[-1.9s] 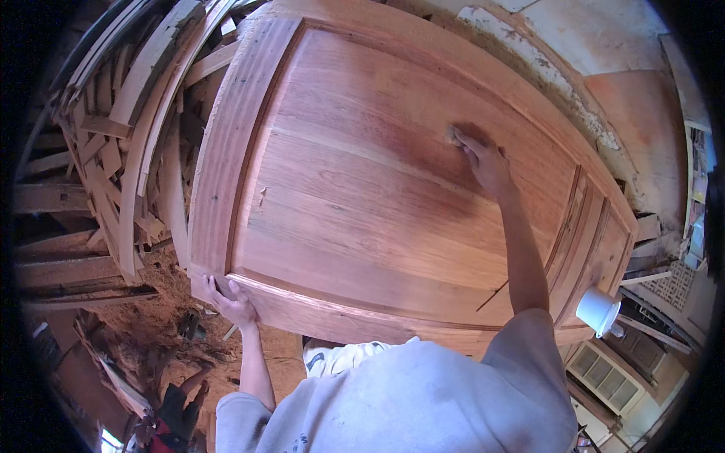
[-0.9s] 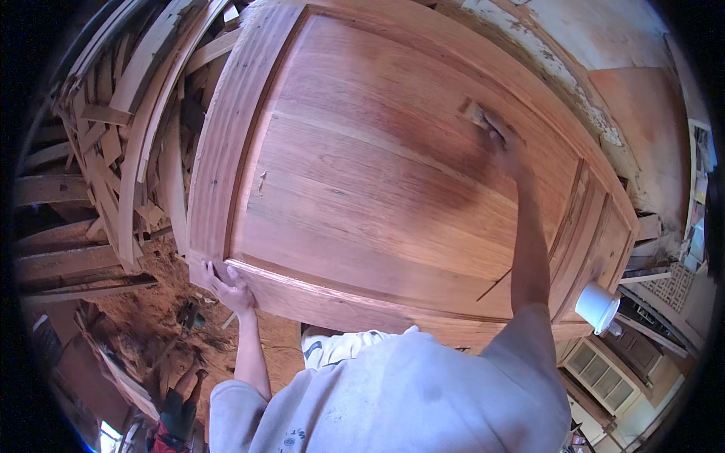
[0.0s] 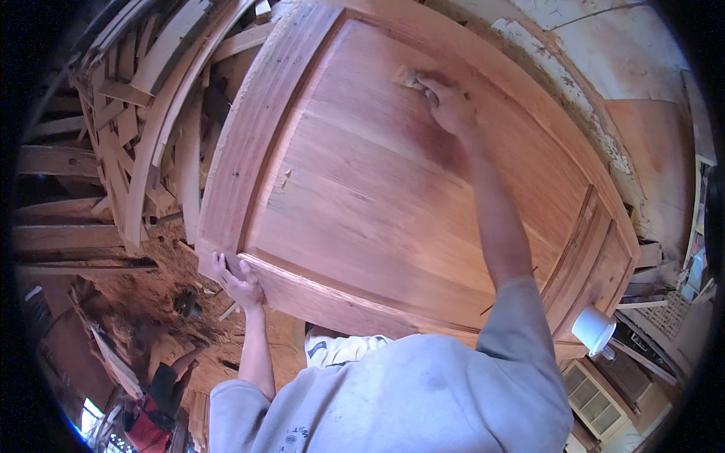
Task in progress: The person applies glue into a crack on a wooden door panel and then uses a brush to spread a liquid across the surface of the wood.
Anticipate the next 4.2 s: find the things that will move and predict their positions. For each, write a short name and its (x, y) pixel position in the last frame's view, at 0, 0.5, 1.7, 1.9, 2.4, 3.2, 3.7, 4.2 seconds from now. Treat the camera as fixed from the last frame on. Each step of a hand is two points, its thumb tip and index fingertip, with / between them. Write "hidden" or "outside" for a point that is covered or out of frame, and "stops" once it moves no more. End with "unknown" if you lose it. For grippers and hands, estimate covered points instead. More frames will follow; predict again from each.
small paintbrush: (412, 80) (395, 177) (445, 217) (446, 225) (432, 252) (405, 280) (370, 316) (438, 223)
left hand: (241, 262)/(221, 255) (285, 280)/(265, 276) (222, 209)/(206, 219) (284, 230)/(271, 226) (299, 304)/(303, 305) (338, 367)/(342, 370) (355, 352)/(355, 350) (299, 342)/(304, 344)
right hand: (429, 95)/(421, 82) (407, 192)/(402, 173) (450, 227)/(450, 212) (449, 230)/(450, 226) (432, 264)/(436, 254) (402, 303)/(413, 283) (373, 341)/(384, 319) (437, 242)/(441, 227)

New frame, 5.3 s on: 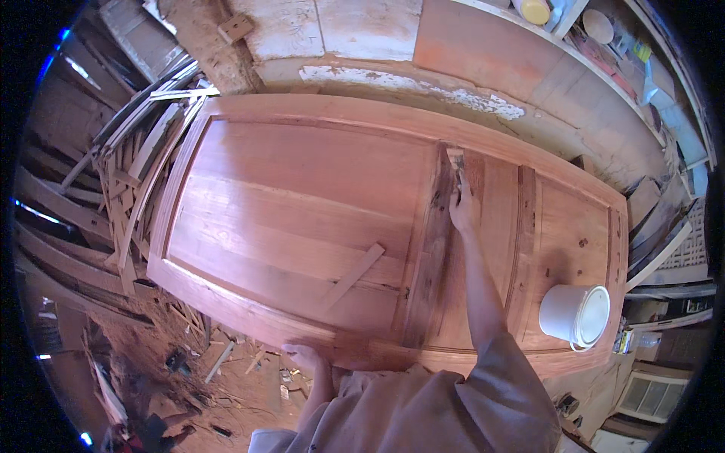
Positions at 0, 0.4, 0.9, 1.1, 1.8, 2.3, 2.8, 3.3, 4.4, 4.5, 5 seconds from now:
small paintbrush: (458, 166) (434, 210) (416, 237) (422, 230) (494, 230) (574, 184) (560, 187) stops
left hand: (283, 344)/(294, 346) (303, 280)/(312, 280) (330, 247)/(329, 251) (327, 234)/(325, 237) (317, 197)/(325, 200) (318, 149)/(314, 148) (444, 125)/(430, 111) (433, 124)/(419, 113) (417, 148)/(403, 138) (409, 153)/(394, 143) (413, 142)/(402, 137)
right hand: (452, 191)/(461, 170) (433, 233)/(444, 220) (426, 259)/(433, 246) (428, 252)/(435, 241) (496, 250)/(494, 246) (561, 198)/(566, 198) (598, 178)/(609, 176) (596, 148)/(606, 144) unknown

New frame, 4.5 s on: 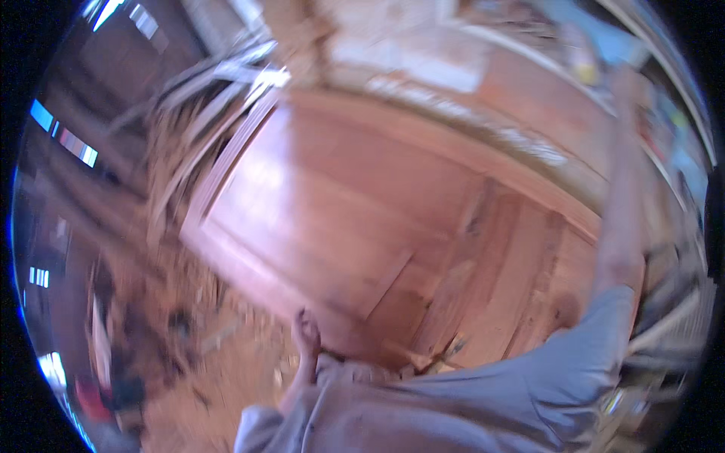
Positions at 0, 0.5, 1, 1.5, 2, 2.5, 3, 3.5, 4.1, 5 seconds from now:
small white glue bottle: hidden hidden (376, 245) (288, 276) (291, 255) (300, 231) (289, 194) stops
left hand: (311, 317)/(303, 308) (310, 311)/(305, 306) (342, 285)/(335, 261) (289, 284)/(294, 271) (284, 260)/(294, 245) (200, 223)/(194, 222) (208, 221)/(198, 220) stops
right hand: (614, 67)/(620, 70) (636, 77)/(642, 79) (382, 237)/(381, 237) (284, 271)/(289, 264) (290, 257)/(295, 250) (304, 226)/(299, 232) (286, 189)/(287, 194) (280, 186)/(284, 191) stops

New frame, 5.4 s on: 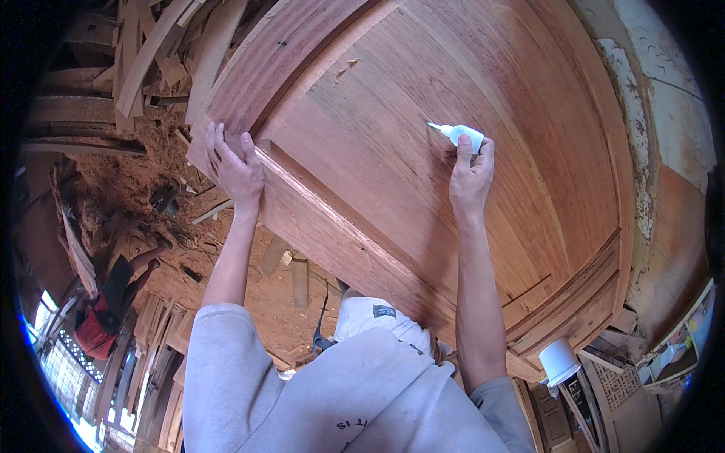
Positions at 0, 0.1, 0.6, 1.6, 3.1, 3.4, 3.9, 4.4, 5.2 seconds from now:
small white glue bottle: (463, 137) (464, 137) (464, 140) (557, 128) (555, 111) stops
right hand: (464, 135)/(462, 142) (464, 135)/(462, 142) (465, 137)/(462, 144) (566, 132)/(556, 126) (560, 107)/(554, 110) stops

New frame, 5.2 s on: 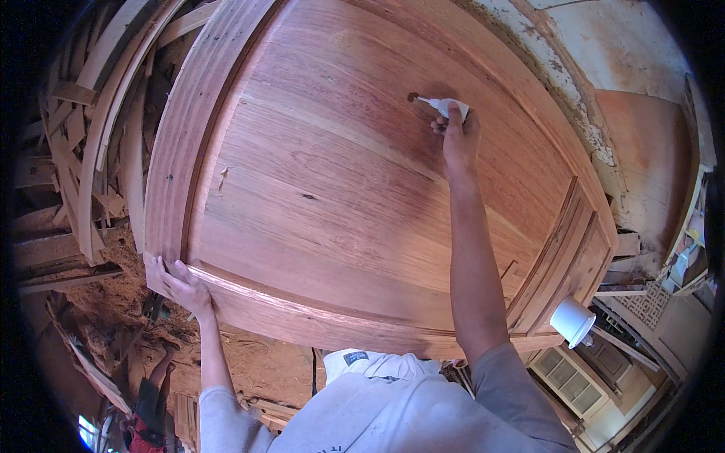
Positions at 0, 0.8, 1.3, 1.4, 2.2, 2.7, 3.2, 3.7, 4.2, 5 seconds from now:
small white glue bottle: (449, 109) (448, 110) (449, 110) (448, 110) (450, 109) (450, 112) (451, 112) (452, 113) (453, 110) (466, 116)
right hand: (454, 103)/(446, 107) (453, 103)/(448, 109) (452, 104)/(446, 109) (452, 104)/(446, 109) (454, 102)/(448, 107) (454, 105)/(450, 112) (454, 105)/(451, 112) (456, 105)/(452, 111) (457, 105)/(452, 108) (477, 117)/(465, 117)

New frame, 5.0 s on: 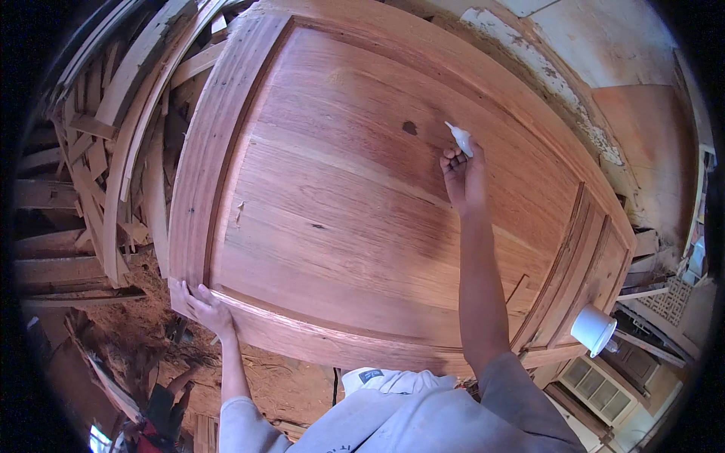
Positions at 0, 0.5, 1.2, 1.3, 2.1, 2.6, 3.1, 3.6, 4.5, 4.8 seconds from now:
small white glue bottle: (461, 138) (402, 128) (372, 116) (371, 116) (374, 116) (308, 115) (309, 113) (312, 116) (294, 122) (293, 123)
right hand: (472, 138)/(461, 140) (414, 124)/(402, 129) (372, 108)/(373, 113) (372, 108)/(373, 113) (375, 108)/(373, 114) (308, 108)/(313, 117) (306, 108)/(315, 118) (310, 109)/(318, 120) (290, 119)/(301, 125) (289, 119)/(300, 127)

